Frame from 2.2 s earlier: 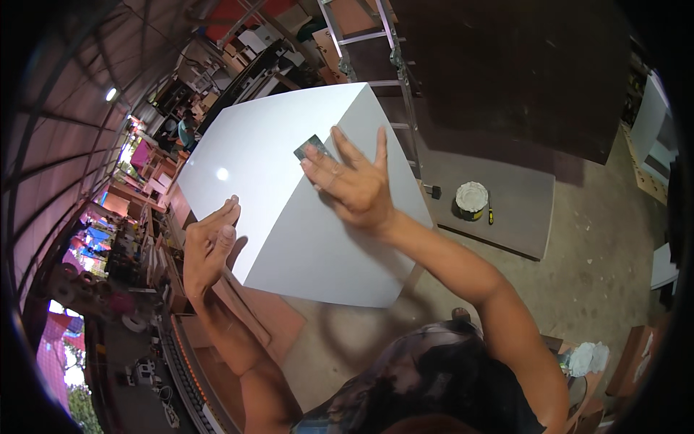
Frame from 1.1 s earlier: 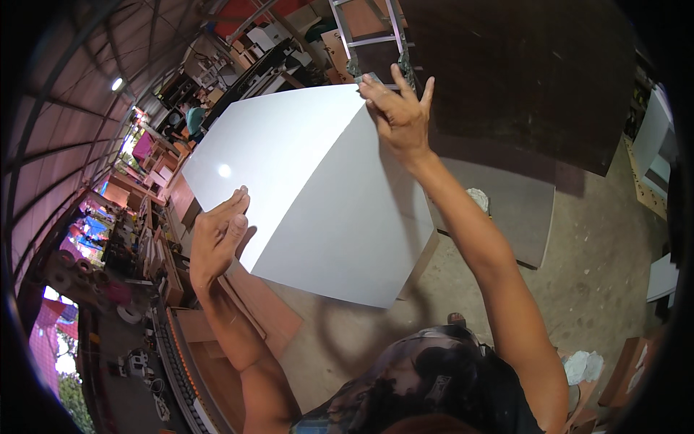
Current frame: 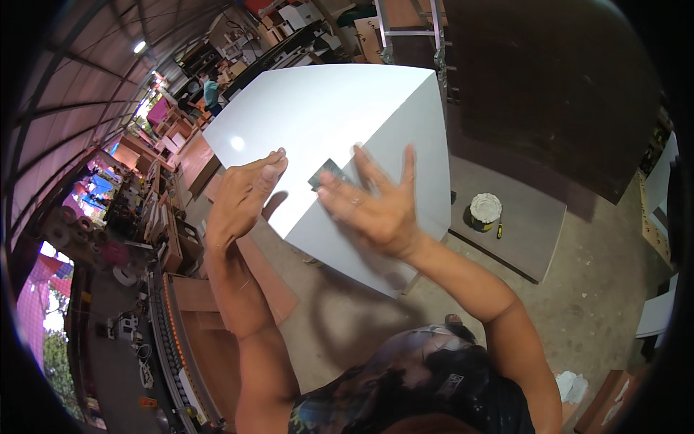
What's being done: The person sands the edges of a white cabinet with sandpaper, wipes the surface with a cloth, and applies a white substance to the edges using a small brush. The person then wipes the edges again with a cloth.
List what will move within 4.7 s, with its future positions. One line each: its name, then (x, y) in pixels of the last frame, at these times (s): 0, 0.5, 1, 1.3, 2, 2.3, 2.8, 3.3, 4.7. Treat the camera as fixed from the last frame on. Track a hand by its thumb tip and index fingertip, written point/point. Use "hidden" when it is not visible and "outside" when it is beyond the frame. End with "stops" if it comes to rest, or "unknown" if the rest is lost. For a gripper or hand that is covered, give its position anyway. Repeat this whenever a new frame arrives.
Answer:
small grey sandpaper piece: (327, 176) (378, 120) (337, 169) (348, 169) (329, 175) (325, 171) (334, 156) (307, 200) (369, 120)
left hand: (273, 165)/(280, 162) (263, 163)/(283, 170) (265, 164)/(277, 173) (282, 161)/(281, 175) (277, 163)/(282, 176) (279, 164)/(287, 170) (272, 168)/(285, 174) (272, 166)/(273, 186) (274, 168)/(288, 156)
right hand: (353, 188)/(336, 173) (372, 162)/(354, 140) (340, 204)/(323, 183) (345, 205)/(331, 184) (340, 208)/(317, 196) (335, 204)/(313, 188) (347, 186)/(323, 171) (328, 220)/(304, 213) (379, 150)/(360, 127)

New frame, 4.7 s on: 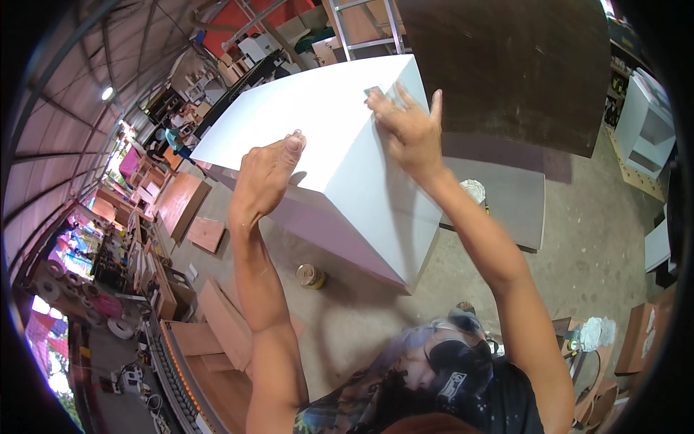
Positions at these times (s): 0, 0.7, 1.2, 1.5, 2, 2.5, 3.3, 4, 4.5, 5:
small grey sandpaper piece: (372, 94) (324, 158) (363, 107) (375, 90) (363, 101) (401, 56) (373, 93) (330, 171) (505, 103) (503, 219)
left hand: (297, 138)/(297, 142) (293, 137)/(296, 161) (299, 135)/(302, 151) (296, 138)/(303, 143) (279, 146)/(291, 150) (269, 136)/(294, 150) (283, 140)/(299, 147) (289, 142)/(301, 145) (186, 232)/(231, 179) (447, 384)/(440, 385)
right hand: (383, 119)/(365, 100) (346, 188)/(318, 179) (375, 137)/(354, 122) (396, 107)/(373, 96) (381, 122)/(363, 110) (418, 69)/(405, 53) (389, 102)/(368, 92) (351, 192)/(327, 179) (503, 106)/(503, 102) (503, 220)/(505, 220)

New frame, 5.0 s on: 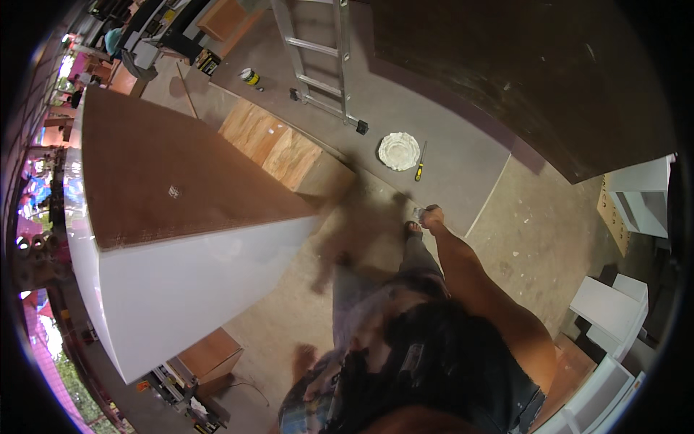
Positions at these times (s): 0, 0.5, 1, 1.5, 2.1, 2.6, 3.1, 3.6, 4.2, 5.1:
small grey sandpaper piece: (420, 215) (404, 148) stops
large white wiping cloth: (468, 367) (468, 367) (468, 367) (468, 367) (469, 357) (465, 356) (482, 373) (401, 424) (229, 411) (184, 269)
left hand: (311, 357)/(307, 355) (337, 322)/(341, 326) (376, 290)/(366, 288) (380, 352)/(381, 336) (478, 345)/(478, 341) (469, 349)/(474, 347) (456, 365)/(456, 362) (412, 419)/(398, 413) (228, 358)/(200, 373) (228, 173)/(199, 181)
right hand: (422, 212)/(425, 211) (408, 168)/(419, 166) (373, 292)/(361, 289) (417, 262)/(406, 257) (417, 223)/(420, 208) (427, 226)/(426, 221) (433, 264)/(433, 248) (392, 376)/(386, 369) (222, 397)/(203, 354) (51, 232)/(85, 175)

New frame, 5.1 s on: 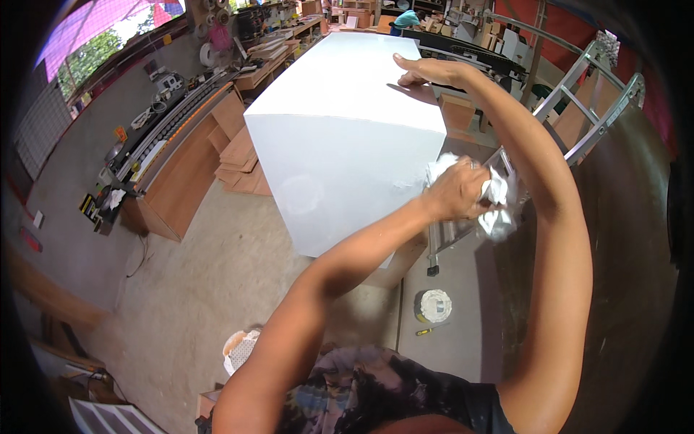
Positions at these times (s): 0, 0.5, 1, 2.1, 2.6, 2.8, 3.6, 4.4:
large white wiping cloth: (477, 193) (311, 165) (260, 168) (408, 148) (423, 185) (419, 142) (297, 127) (275, 138)
left hand: (487, 199)/(479, 187) (354, 153)/(325, 138) (327, 138)/(274, 133) (435, 168)/(445, 145) (414, 194)/(427, 171) (436, 153)/(428, 123) (344, 114)/(310, 92) (335, 103)/(280, 90)
right hand: (391, 61)/(405, 83) (382, 74)/(393, 73) (387, 73)/(392, 64) (376, 74)/(381, 63) (373, 75)/(379, 65) (372, 73)/(378, 66) (385, 72)/(386, 56) (385, 72)/(387, 57)

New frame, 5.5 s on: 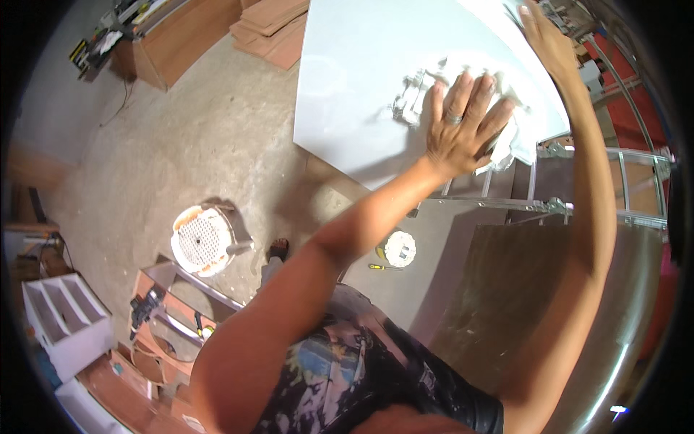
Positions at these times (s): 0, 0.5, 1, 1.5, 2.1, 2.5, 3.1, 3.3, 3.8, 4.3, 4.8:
large white wiping cloth: (468, 112) (360, 143) (340, 127) (304, 219) (243, 214) (243, 272) (191, 260) (192, 228) (197, 295) (226, 372) (206, 370)
left hand: (507, 155)/(509, 101) (389, 135)/(371, 125) (342, 126)/(332, 122) (277, 212)/(295, 193) (232, 209)/(239, 214) (241, 264)/(241, 264) (189, 261)/(188, 255) (206, 247)/(199, 235) (186, 299)/(195, 294) (218, 369)/(216, 376) (229, 348)/(226, 346)
right hand: (526, 19)/(529, 1) (529, 15)/(530, 2) (537, 12)/(539, 2) (573, 9)/outside (340, 266)/(317, 239) (504, 61)/outside (566, 81)/(578, 49) (271, 180)/(263, 178) (219, 316)/(211, 311) (239, 312)/(229, 305) (223, 328)/(207, 325)

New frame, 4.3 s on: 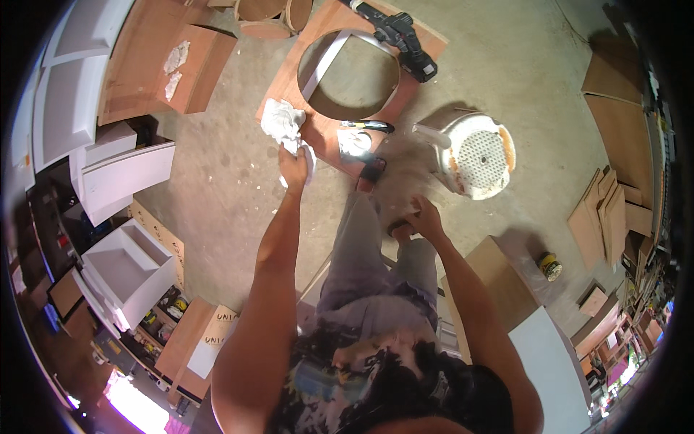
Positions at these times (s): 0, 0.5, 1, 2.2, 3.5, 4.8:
large white wiping cloth: (298, 161) (293, 123) stops
small plastic cup of white paste: (361, 141) (360, 142) (412, 174) (488, 366) (514, 371) (516, 383)
small thin yellow brush: hidden (356, 141) (401, 162) (498, 363) (528, 369) (535, 359)
left hand: (302, 148)/(287, 139) (333, 161)/(333, 155) (402, 177)/(412, 156) (492, 368)/(495, 365) (530, 367)/(531, 366) (548, 355)/(543, 353)
right hand: (406, 214)/(412, 196) (362, 156)/(366, 132) (397, 183)/(419, 160) (480, 350)/(499, 352) (507, 355)/(514, 360) (510, 370)/(517, 374)

